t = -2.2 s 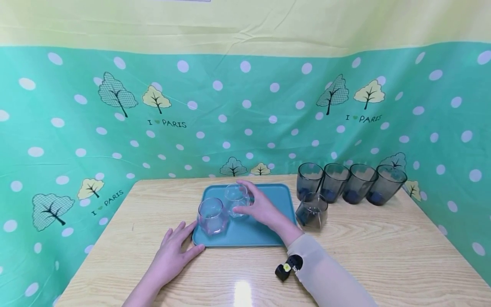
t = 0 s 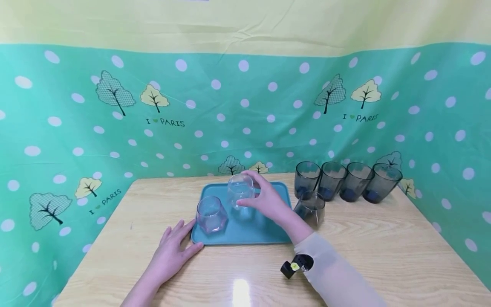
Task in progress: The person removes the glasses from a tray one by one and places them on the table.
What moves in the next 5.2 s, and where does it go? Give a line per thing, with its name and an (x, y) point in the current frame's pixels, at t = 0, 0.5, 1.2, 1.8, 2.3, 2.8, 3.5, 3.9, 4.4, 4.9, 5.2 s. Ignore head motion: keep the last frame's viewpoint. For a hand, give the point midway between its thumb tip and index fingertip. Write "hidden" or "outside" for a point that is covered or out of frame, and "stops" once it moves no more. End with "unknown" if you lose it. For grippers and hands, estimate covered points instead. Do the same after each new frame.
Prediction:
clear faceted glass: (242, 192) (250, 185) (281, 176) (315, 173) (339, 179) (347, 187) (345, 201) (343, 207) (341, 210) stops
right hand: (236, 187) (246, 183) (281, 172) (319, 165) (342, 171) (352, 181) (348, 195) (346, 199) (343, 202) stops

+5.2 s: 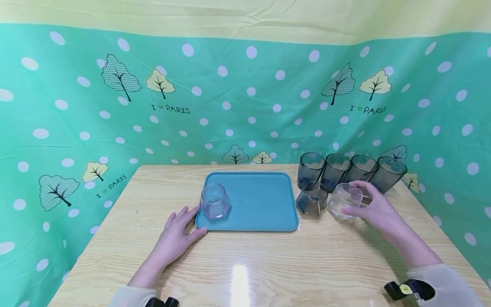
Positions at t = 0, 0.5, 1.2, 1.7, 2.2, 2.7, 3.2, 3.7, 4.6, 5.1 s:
right hand: (345, 196) (345, 196) (348, 191) (348, 176) (316, 171) (276, 178) (250, 184) (237, 188) (221, 192) (215, 194)

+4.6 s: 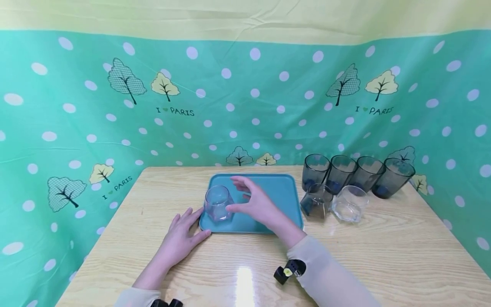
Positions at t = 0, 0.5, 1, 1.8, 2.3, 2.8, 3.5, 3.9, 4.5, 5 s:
pink-tinted faceted glass: (219, 205) (219, 205) (219, 205) (220, 205) (220, 205) (219, 205) (219, 205) (221, 204) (225, 198) (235, 193)
right hand: (225, 193) (219, 195) (216, 197) (214, 199) (214, 199) (214, 199) (214, 199) (215, 199) (220, 193) (231, 188)

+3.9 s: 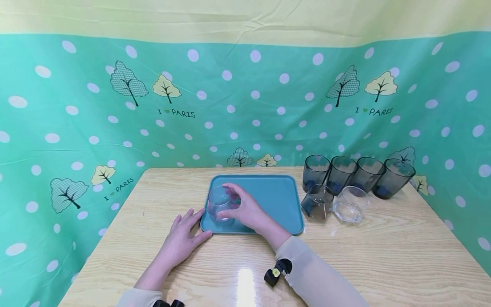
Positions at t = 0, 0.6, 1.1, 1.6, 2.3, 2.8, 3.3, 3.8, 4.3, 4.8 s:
pink-tinted faceted glass: (222, 205) (226, 199) (236, 194) (254, 188) (285, 181) (310, 176) (340, 172) (366, 172) (388, 179) (395, 189)
right hand: (216, 199) (221, 193) (232, 189) (251, 184) (286, 176) (311, 171) (344, 166) (373, 166) (394, 174) (405, 183)

